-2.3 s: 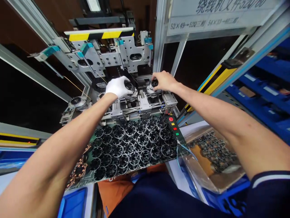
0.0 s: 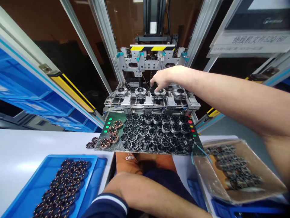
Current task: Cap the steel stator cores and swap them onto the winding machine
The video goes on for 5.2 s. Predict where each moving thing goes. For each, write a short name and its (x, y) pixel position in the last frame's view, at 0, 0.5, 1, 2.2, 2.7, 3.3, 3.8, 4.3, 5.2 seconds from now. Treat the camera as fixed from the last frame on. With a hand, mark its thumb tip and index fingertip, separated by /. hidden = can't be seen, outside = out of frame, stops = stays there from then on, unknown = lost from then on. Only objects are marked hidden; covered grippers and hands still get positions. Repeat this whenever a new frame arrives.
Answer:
copper-wound stator: (106, 144) (106, 144) (106, 144) hidden hidden (136, 175) (141, 181) (140, 178) (138, 174)
right hand: (153, 93)/(153, 84) (175, 93)/(173, 81) (172, 98)/(172, 91) (212, 128)/(209, 126) (193, 141)/(196, 138) (167, 168)/(161, 164) (151, 183)/(153, 189) (150, 189)/(152, 195) (141, 203)/(149, 207)

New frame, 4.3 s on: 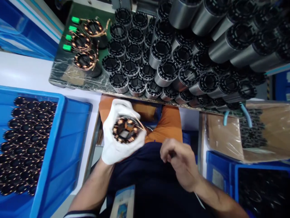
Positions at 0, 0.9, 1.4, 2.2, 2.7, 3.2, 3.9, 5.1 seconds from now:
copper-wound stator: (141, 138) (137, 132) (147, 144) (143, 141) (148, 158) (160, 147) hidden (119, 140)
right hand: (163, 158)/(161, 163) (142, 175)/(156, 177) (149, 135)/(150, 134) (167, 131)/(159, 128) (162, 151)/(169, 157) (169, 146)/(176, 156) (175, 159)/(183, 165) (85, 70)/(82, 72)

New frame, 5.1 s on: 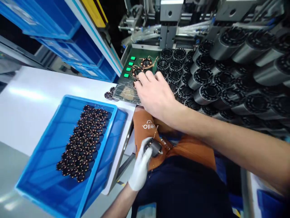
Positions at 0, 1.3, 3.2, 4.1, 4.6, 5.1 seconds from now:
copper-wound stator: (154, 147) (140, 89) stops
copper-wound stator: hidden (177, 147) (172, 142) (179, 153) (193, 162) (198, 162)
left hand: (150, 145)/(152, 139) (197, 166)/(177, 120) (190, 148)/(184, 143) (192, 160)/(191, 146) (188, 157)/(193, 150) unknown
right hand: (144, 91)/(138, 92) (206, 149)/(195, 136) (198, 183)/(220, 193) (223, 146)/(226, 148) (208, 155)/(195, 140) (222, 171)/(234, 186)

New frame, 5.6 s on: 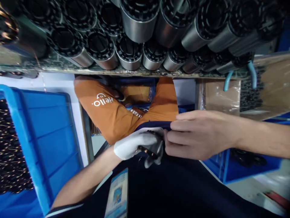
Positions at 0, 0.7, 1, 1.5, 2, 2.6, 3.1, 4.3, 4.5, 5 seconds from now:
copper-wound stator: (149, 148) (152, 131) (147, 131) (104, 130) outside outside stops
copper-wound stator: outside outside outside outside hidden (133, 126) (119, 120) (102, 122) (124, 128) (115, 122)
left hand: (162, 143)/(165, 139) (159, 135)/(159, 129) (156, 133)/(156, 124) (95, 133)/(102, 118) outside (104, 132)/(67, 82) (139, 133)/(132, 99) (100, 116)/(112, 110) (144, 128)/(130, 111) (127, 134)/(135, 114)
right hand: (170, 138)/(170, 141) (172, 135)/(183, 131) (165, 140)/(177, 138) outside unknown

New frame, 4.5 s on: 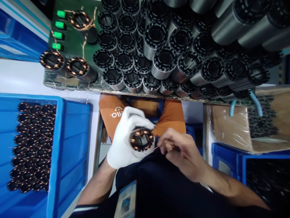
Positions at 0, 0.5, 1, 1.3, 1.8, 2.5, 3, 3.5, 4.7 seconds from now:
copper-wound stator: (141, 139) (138, 133) (130, 124) (152, 146) (141, 147) (159, 151) (172, 136) (170, 153) (165, 151)
left hand: (158, 141)/(150, 126) (150, 144)/(153, 129) (149, 125)/(142, 119) (165, 149)/(157, 115) (157, 147)/(150, 137) (156, 147)/(161, 140) (175, 170)/(158, 162) (175, 161)/(177, 153) (168, 154)/(170, 148)
right hand: (163, 154)/(165, 152) (163, 160)/(176, 169) (163, 176)/(179, 181) (156, 147)/(155, 135) (175, 121)/(179, 123) (165, 145)/(161, 144) (178, 149)/(190, 150) (188, 152)/(198, 160) (184, 154)/(198, 160)

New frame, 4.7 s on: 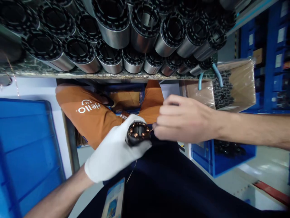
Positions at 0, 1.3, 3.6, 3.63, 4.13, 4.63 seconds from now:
copper-wound stator: (138, 133) outside outside stops
copper-wound stator: hidden hidden (97, 129) (106, 129) (87, 120) (87, 125)
left hand: (144, 136)/(146, 129) outside (121, 122)/(90, 105) (124, 126)/(95, 107) (95, 119)/(108, 111) (112, 123)/(102, 118)

